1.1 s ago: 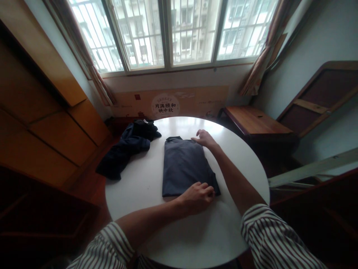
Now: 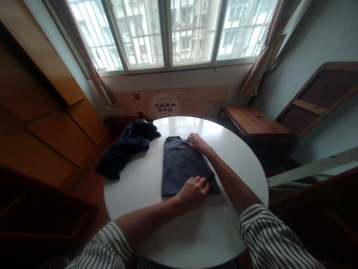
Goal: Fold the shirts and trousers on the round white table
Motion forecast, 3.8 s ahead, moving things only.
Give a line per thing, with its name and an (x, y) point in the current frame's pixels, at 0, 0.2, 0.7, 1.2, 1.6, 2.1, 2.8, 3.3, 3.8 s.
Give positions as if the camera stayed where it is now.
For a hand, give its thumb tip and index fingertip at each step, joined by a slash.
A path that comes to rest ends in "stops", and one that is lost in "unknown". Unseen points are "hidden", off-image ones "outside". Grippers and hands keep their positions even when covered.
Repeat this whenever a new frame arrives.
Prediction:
left hand: (205, 190)/(206, 188) (207, 193)/(209, 189) (208, 190)/(210, 180) (213, 196)/(214, 185) (197, 175)/(193, 171) (207, 191)/(206, 192) (210, 197)/(209, 196) (212, 193)/(208, 192) (180, 155)/(178, 147)
right hand: (188, 143)/(187, 144) (188, 140)/(186, 142) (187, 148)/(192, 144) (187, 145)/(188, 143) (191, 144)/(190, 142) (192, 140)/(190, 140) (185, 141)/(183, 141) (183, 144)/(184, 141) (203, 176)/(212, 162)

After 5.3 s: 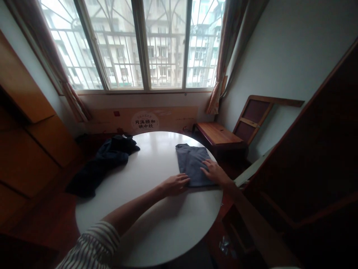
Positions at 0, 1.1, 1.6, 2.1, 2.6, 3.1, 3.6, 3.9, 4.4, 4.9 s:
grey-blue shirt: (195, 166) (188, 166) (187, 166) (187, 168) (188, 165) (179, 174) (180, 175) (180, 174) (180, 173) (200, 155)
left hand: (188, 189)/(191, 183) (171, 153)/(171, 158) (180, 158)/(182, 157) (179, 167)/(178, 160) (169, 168)/(178, 168) (169, 159)/(171, 155) (172, 162)/(171, 157) (182, 195)/(179, 175) (182, 195)/(181, 176) (207, 173)/(203, 159)
right hand: (201, 172)/(201, 165) (202, 156)/(202, 156) (191, 157)/(190, 153) (193, 162)/(194, 158) (185, 180)/(187, 178) (186, 162)/(187, 162) (186, 161)/(188, 158) (186, 161)/(187, 165) (178, 167)/(184, 156) (200, 154)/(203, 146)

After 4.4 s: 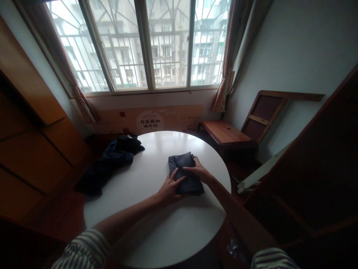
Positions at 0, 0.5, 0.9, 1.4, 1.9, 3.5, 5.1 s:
grey-blue shirt: (185, 173) (205, 155) (206, 159) (203, 159) stops
dark navy garment: (106, 167) (106, 167) (106, 167) (106, 167) (108, 164) (162, 158) (161, 160)
left hand: (187, 196)/(186, 176) (213, 174)/(209, 160) (206, 198)/(208, 187) (141, 156)/(138, 152) (129, 152)/(129, 155) (148, 160)/(152, 160) (149, 160)/(150, 164)
right hand: (183, 168)/(189, 156) (206, 153)/(209, 145) (195, 154)/(196, 149) (172, 163)/(172, 157) (168, 169)/(166, 163) unknown

